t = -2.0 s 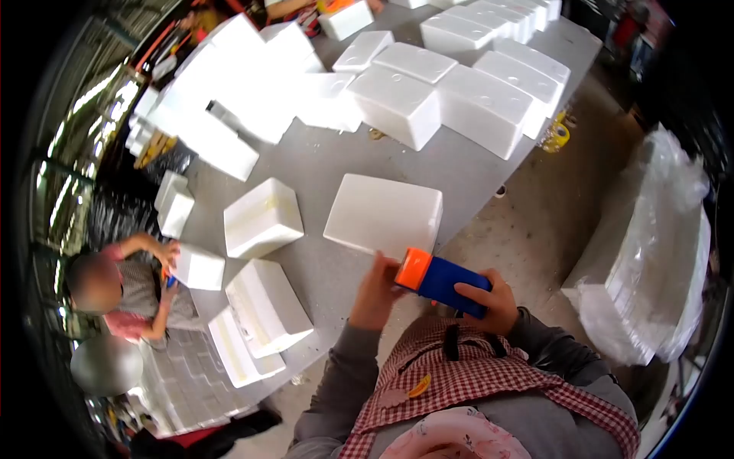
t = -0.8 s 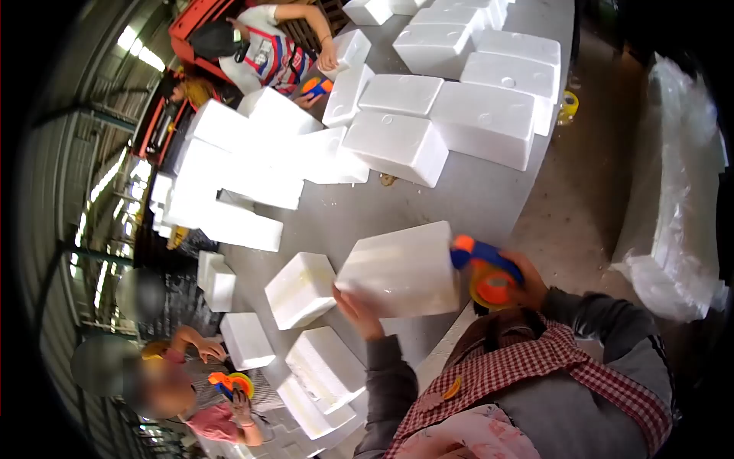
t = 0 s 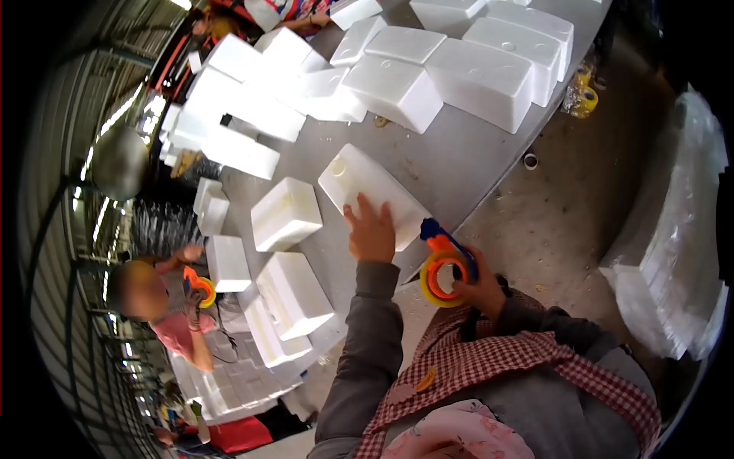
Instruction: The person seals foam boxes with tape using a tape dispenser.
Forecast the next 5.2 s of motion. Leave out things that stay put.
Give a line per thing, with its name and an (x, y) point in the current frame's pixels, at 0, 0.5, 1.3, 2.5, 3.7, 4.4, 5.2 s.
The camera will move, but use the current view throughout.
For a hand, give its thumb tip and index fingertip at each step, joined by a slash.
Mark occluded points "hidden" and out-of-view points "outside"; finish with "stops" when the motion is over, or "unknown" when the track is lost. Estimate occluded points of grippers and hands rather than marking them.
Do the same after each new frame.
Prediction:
blue and orange tape dispenser: (445, 266) (425, 269) (285, 181) (471, 181) (368, 158) (443, 153) (439, 272)
white foam box: (372, 197) (379, 204) (253, 221) (250, 233) stops
white foam box: (393, 92) (393, 92) (393, 92) (399, 168) (361, 169) (377, 170) (388, 187)
left hand: (383, 209)/(362, 198) (387, 196)/(369, 176) (182, 210)/(176, 209) (369, 155)/(357, 146) (332, 168)/(330, 155) (341, 175)/(327, 177) (390, 205)/(372, 187)
right hand: (456, 271)/(462, 238) (444, 274)/(424, 249) (301, 205)/(295, 186) (485, 196)/(462, 187) (399, 162)/(368, 144) (459, 163)/(458, 136) (443, 289)/(463, 265)

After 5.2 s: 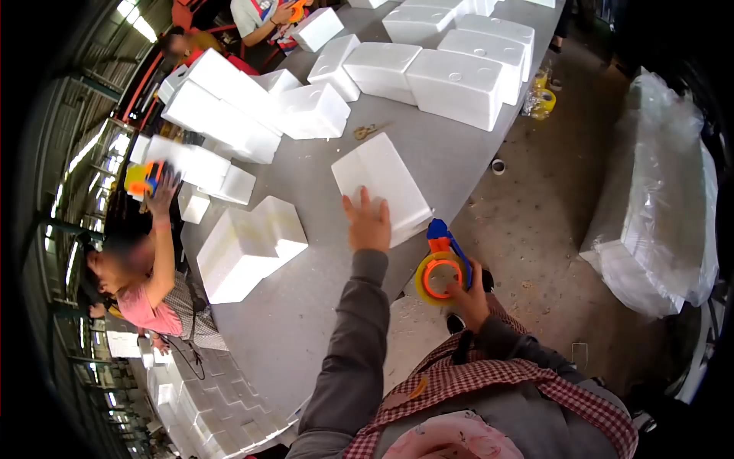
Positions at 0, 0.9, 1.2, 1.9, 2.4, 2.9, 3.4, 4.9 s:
blue and orange tape dispenser: (443, 266) (439, 235) (365, 173) (472, 206) (433, 185) (458, 200) (458, 239) (483, 157)
white foam box: (381, 189) (383, 188) (383, 188) (389, 195) (384, 169) (383, 176) (381, 172) (304, 194)
left hand: (388, 204)/(367, 189) (383, 216)/(406, 222) (332, 179)/(341, 181) (333, 223)/(336, 211) (356, 178)/(340, 167) (416, 173)/(400, 162) (352, 174)/(321, 167) (367, 167)/(371, 179)
right hand: (450, 282)/(465, 256) (466, 269)/(454, 235) (407, 203)/(373, 171) (495, 230)/(484, 199) (433, 202)/(452, 175) (468, 219)/(473, 190) (482, 241)/(460, 217) (504, 168)/(480, 170)

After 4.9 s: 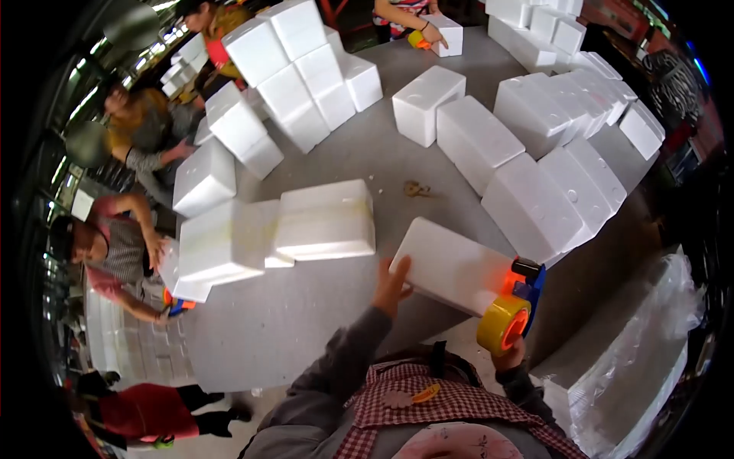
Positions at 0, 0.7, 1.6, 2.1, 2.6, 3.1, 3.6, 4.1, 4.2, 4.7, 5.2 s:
blue and orange tape dispenser: (510, 310) (412, 361) (498, 336) (497, 288) (475, 306) (477, 396) (477, 374) (409, 313) (406, 309) (496, 328) (476, 320)
white foam box: (453, 266) (358, 338) (412, 307) (433, 278) (423, 292) (428, 322) (428, 326) (414, 301) (408, 314) (426, 306) (461, 281)
left hand: (405, 259)/(400, 262) (353, 345)/(376, 336) (329, 322)/(331, 299) (419, 272)/(410, 245) (425, 313)/(411, 289) (454, 322)/(455, 299) (435, 356)/(452, 350) (365, 281)/(362, 281) (358, 281)/(353, 276) (356, 314)/(349, 296) (423, 283)/(398, 262)
right hand: (520, 337)/(500, 315) (455, 378)/(432, 365) (502, 357)/(516, 337) (507, 310)/(510, 286) (477, 328)/(491, 303) (478, 406)/(497, 377) (488, 398)/(494, 384) (437, 340)/(411, 315) (436, 339)/(409, 315) (501, 352)/(510, 329) (477, 333)/(496, 309)

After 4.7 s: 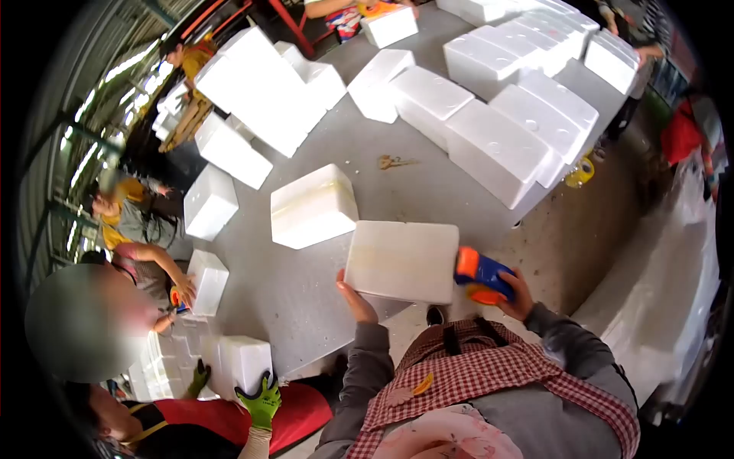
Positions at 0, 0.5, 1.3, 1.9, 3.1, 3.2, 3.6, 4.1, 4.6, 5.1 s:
blue and orange tape dispenser: (484, 275) (456, 268) (476, 316) (474, 217) (354, 189) (338, 192) (265, 253) (369, 195) (548, 196) (525, 194)
white foam box: (313, 207) (313, 207) (313, 207) (313, 207) (295, 277) (291, 281) (277, 286) (259, 293) stops
white foam box: (403, 262) (419, 227) (401, 256) (378, 240) (291, 240) (280, 243) (222, 304) stops
white foam box: (495, 151) (495, 151) (495, 151) (495, 151) (495, 151) (495, 151) (495, 151) (495, 151) (490, 154) (462, 183)
left hand: (342, 282)/(338, 269) (391, 238)/(366, 225) (428, 241)/(410, 217) (367, 254)/(357, 252) (229, 312)/(221, 314) (248, 332)/(238, 344) (206, 370)/(203, 377) (331, 335)/(370, 306) (446, 151)/(446, 137) (414, 182)/(414, 191)
right hand: (497, 301)/(497, 273) (461, 281)/(476, 254) (501, 320)/(492, 289) (495, 233)/(476, 214) (368, 201)/(353, 208) (352, 206)/(338, 213) (274, 265)/(268, 268) (384, 200)/(379, 203) (558, 221)/(545, 205) (536, 218)/(516, 201)

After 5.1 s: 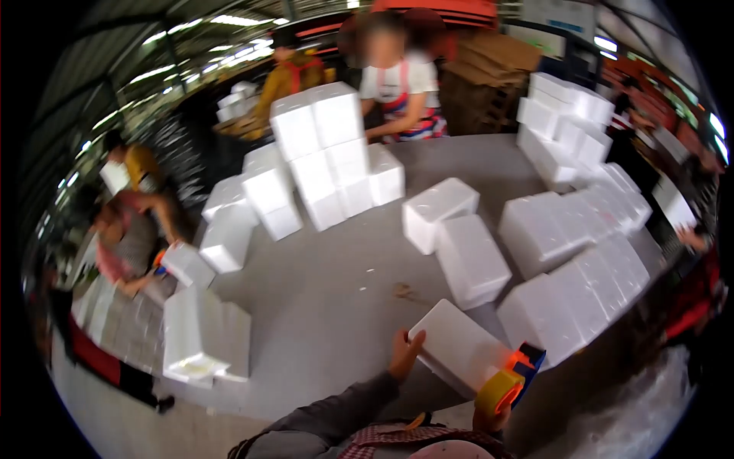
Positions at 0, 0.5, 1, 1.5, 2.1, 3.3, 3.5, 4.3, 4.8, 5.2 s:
blue and orange tape dispenser: (509, 381) (396, 350) (349, 346) (350, 356) (425, 370) (380, 435) (333, 424) (331, 345) (402, 393) (425, 342)
white foam box: (461, 347) (344, 347) (344, 347) (342, 347) (364, 334) (350, 345) (349, 345) (334, 345) (350, 349) (363, 319)
left hand: (420, 332)/(416, 335) (295, 327)/(316, 336) (274, 303)/(281, 306) (305, 333)/(296, 316) (346, 336)/(352, 304) (367, 365)/(374, 345) (368, 364)/(374, 344) (316, 313)/(316, 314) (303, 329)/(308, 313) (338, 306)/(331, 284)
right hand: (507, 404)/(498, 383) (403, 369)/(428, 339) (377, 380)/(355, 347) (378, 380)/(352, 350) (433, 387)/(443, 365) (376, 452)/(402, 434) (337, 437)/(341, 411) (346, 372)/(337, 344) (416, 422)/(407, 397) (429, 358)/(444, 337)

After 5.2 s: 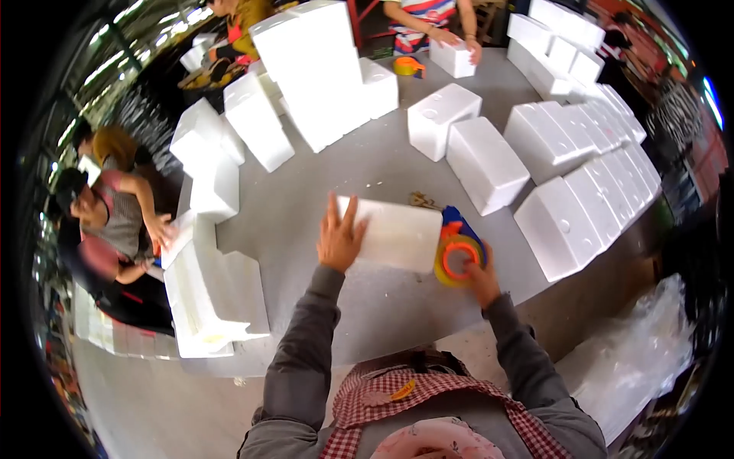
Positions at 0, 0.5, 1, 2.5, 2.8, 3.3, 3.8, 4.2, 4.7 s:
blue and orange tape dispenser: (459, 249) (446, 252) (474, 343) (510, 219) (504, 263) (514, 308) (467, 266) (491, 272) (524, 269)
white foam box: (388, 234) (402, 239) (403, 264) hidden (281, 241) stops
white foam box: (486, 164) (486, 164) (486, 164) (490, 160) (477, 207) (462, 241) (424, 245) (454, 245) (477, 224)
left hand: (364, 221)/(352, 197) (398, 267)/(393, 241) (432, 256)/(426, 230) (494, 134)/(470, 126) (468, 178)/(446, 168) (479, 260)/(494, 278) (399, 223)/(399, 226) (435, 281)/(449, 236) (472, 204)/(487, 183)
right hand: (467, 266)/(477, 242) (453, 269)/(461, 250) (481, 361)/(490, 336) (507, 239)/(503, 229) (499, 284)/(493, 265) (514, 349)/(538, 312) (493, 300)/(480, 264) (518, 309)/(504, 270) (524, 290)/(542, 265)

